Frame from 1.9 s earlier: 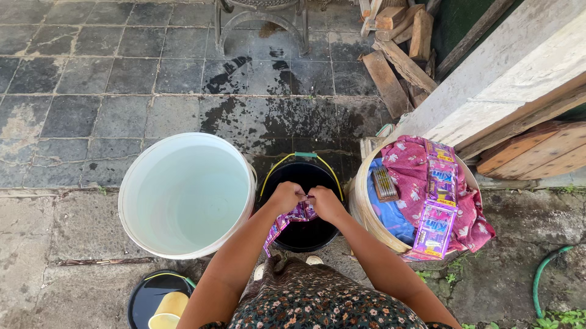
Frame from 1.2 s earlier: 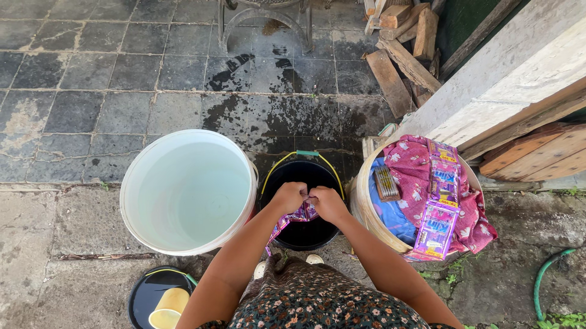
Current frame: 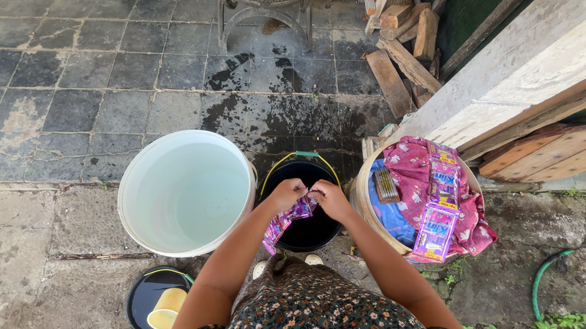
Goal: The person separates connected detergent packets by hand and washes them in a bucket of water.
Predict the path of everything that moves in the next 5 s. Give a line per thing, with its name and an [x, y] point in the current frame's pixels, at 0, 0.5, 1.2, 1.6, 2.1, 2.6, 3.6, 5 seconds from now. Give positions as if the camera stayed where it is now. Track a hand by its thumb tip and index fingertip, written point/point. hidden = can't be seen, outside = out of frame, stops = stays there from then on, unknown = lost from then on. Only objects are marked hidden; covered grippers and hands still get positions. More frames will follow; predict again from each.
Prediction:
left hand: [304, 192]/[302, 195] [302, 213]/[302, 203] [305, 202]/[299, 202] [303, 207]/[295, 202] [307, 207]/[294, 201] [305, 204]/[295, 198] [313, 195]/[309, 191] [301, 165]/[300, 172]
right hand: [309, 195]/[312, 193] [309, 214]/[310, 206] [309, 207]/[310, 199] [307, 201]/[306, 199] [307, 203]/[306, 200] [310, 195]/[306, 193] [315, 189]/[314, 186] [308, 187]/[305, 188]

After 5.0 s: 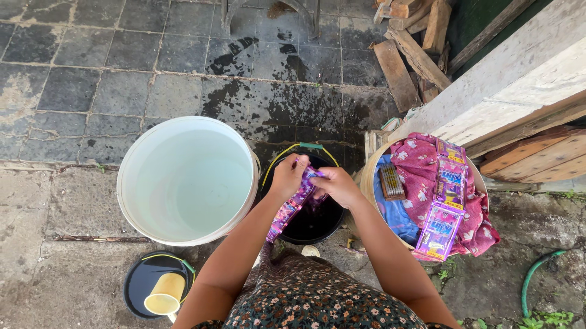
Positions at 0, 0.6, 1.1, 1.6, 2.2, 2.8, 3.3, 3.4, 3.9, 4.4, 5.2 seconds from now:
strip of purple detergent packets: [291, 206] [295, 204] [299, 211] [293, 206] [294, 206] [286, 210] [286, 210] [286, 210] [283, 209] [276, 206] [306, 180]
single purple detergent packet: hidden hidden hidden hidden hidden hidden hidden hidden [323, 202] [291, 217] [291, 217]
left hand: [306, 158]/[304, 164] [306, 192]/[305, 187] [311, 201]/[309, 187] [305, 191]/[302, 187] [305, 179]/[307, 182] [305, 200]/[301, 194] [309, 197]/[298, 194] [310, 192]/[303, 189] [306, 197]/[305, 191] [293, 175]/[281, 181] [302, 182]/[303, 181]
right hand: [312, 180]/[309, 182] [338, 175]/[343, 154] [315, 191]/[314, 186] [313, 189]/[315, 184] [312, 184]/[314, 183] [309, 193]/[311, 186] [315, 192]/[314, 190] [314, 188]/[314, 187] [310, 204]/[311, 194] [325, 190]/[326, 187] [336, 163]/[331, 166]

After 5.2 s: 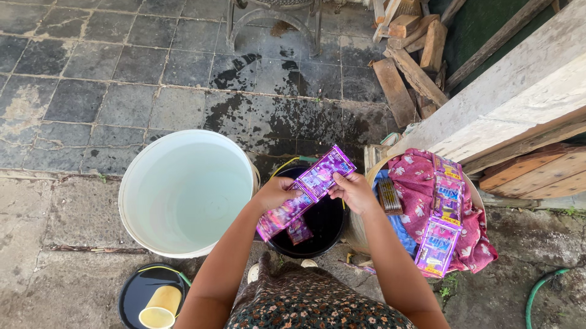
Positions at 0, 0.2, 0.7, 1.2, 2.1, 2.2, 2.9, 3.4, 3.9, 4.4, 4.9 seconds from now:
strip of purple detergent packets: [306, 191] [299, 198] [297, 209] [309, 203] [310, 199] [310, 199] [308, 201] [308, 201] [295, 197] [299, 189] [310, 191]
single purple detergent packet: hidden hidden hidden hidden hidden hidden [326, 215] [329, 207] [314, 203] stops
left hand: [303, 193]/[303, 193] [302, 192]/[306, 189] [312, 194]/[310, 195] [311, 185]/[310, 194] [308, 178]/[302, 186] [308, 179]/[302, 187] [302, 190]/[299, 190] [305, 174]/[297, 185] [292, 162]/[287, 174] [299, 169]/[307, 171] [307, 193]/[313, 188]
right hand: [336, 175]/[331, 178] [334, 178]/[357, 151] [314, 198]/[318, 189] [314, 190]/[318, 191] [316, 186]/[316, 183] [315, 186]/[316, 185] [313, 185]/[308, 184] [316, 175]/[322, 181] [337, 169]/[313, 179] [331, 168]/[324, 167] [343, 174]/[341, 181]

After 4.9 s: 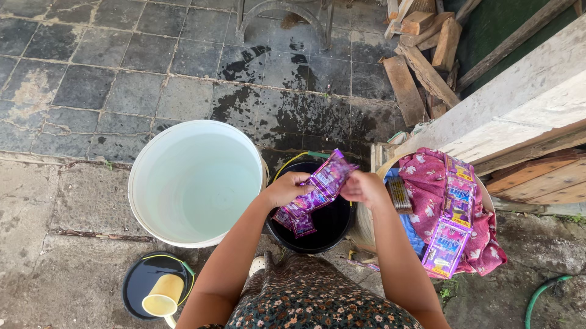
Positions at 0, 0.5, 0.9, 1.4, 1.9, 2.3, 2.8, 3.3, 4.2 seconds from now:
strip of purple detergent packets: [316, 187] [309, 200] [309, 205] [313, 199] [316, 192] [321, 194] [314, 190] [344, 177] [454, 207]
single purple detergent packet: hidden hidden hidden hidden hidden [338, 209] [308, 216] [308, 216] [288, 204]
left hand: [313, 189]/[319, 184] [315, 193]/[318, 189] [320, 194]/[314, 191] [315, 181]/[315, 186] [315, 173]/[310, 177] [318, 175]/[311, 176] [307, 162]/[302, 170] [296, 156]/[318, 161] [302, 206]/[300, 213]
right hand: [350, 171]/[347, 178] [322, 190]/[317, 179] [317, 196]/[323, 189] [319, 185]/[325, 187] [326, 177]/[323, 174] [326, 170]/[327, 173] [336, 171]/[321, 175] [353, 184]/[350, 178] [391, 189]/[392, 181]

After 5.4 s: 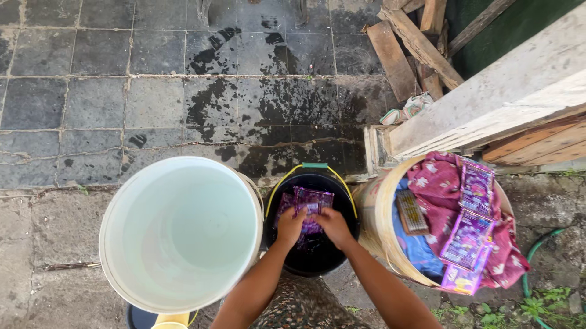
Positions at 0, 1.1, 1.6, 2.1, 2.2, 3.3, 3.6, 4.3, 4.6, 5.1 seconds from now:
single purple detergent packet: [304, 211] [293, 215] [318, 226] [315, 201] [314, 202] [316, 197] [313, 194] [324, 223] [323, 223] [324, 229]
left hand: [307, 209]/[306, 211] [318, 221]/[319, 218] [318, 210]/[323, 209] [309, 184]/[308, 192] [307, 183]/[307, 191] [313, 192]/[311, 189] [305, 189]/[302, 186] [322, 209]/[320, 208] [317, 208]/[317, 212] [322, 211]/[322, 211]
right hand: [313, 216]/[311, 215] [322, 219]/[327, 221] [327, 199]/[330, 209] [319, 220]/[327, 201] [321, 214]/[326, 199] [352, 182]/[334, 195] [337, 201]/[335, 199] [328, 210]/[329, 209] [329, 212]/[329, 207] [326, 202]/[322, 210]

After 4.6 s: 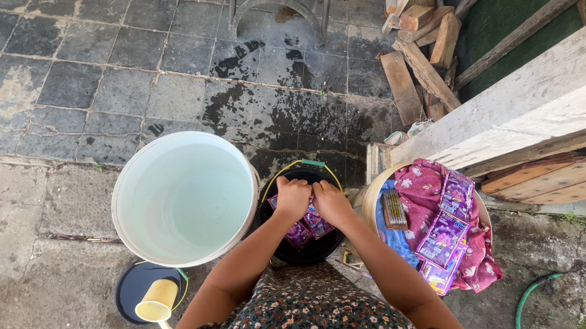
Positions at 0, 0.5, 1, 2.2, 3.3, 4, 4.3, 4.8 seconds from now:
single purple detergent packet: [310, 207] [310, 213] [314, 206] [308, 206] [311, 207] [309, 207] [312, 219] [307, 217]
left hand: [307, 194]/[307, 197] [310, 192]/[310, 192] [311, 186]/[312, 186] [306, 190]/[305, 193] [306, 191]/[311, 188] [307, 194]/[305, 197] [308, 205]/[309, 205] [303, 193]/[306, 191]
right hand: [317, 198]/[317, 193] [316, 192]/[312, 199] [323, 185]/[321, 189] [315, 195]/[319, 192] [319, 188]/[314, 191] [312, 197]/[315, 195] [313, 204]/[313, 211] [312, 187]/[315, 197]

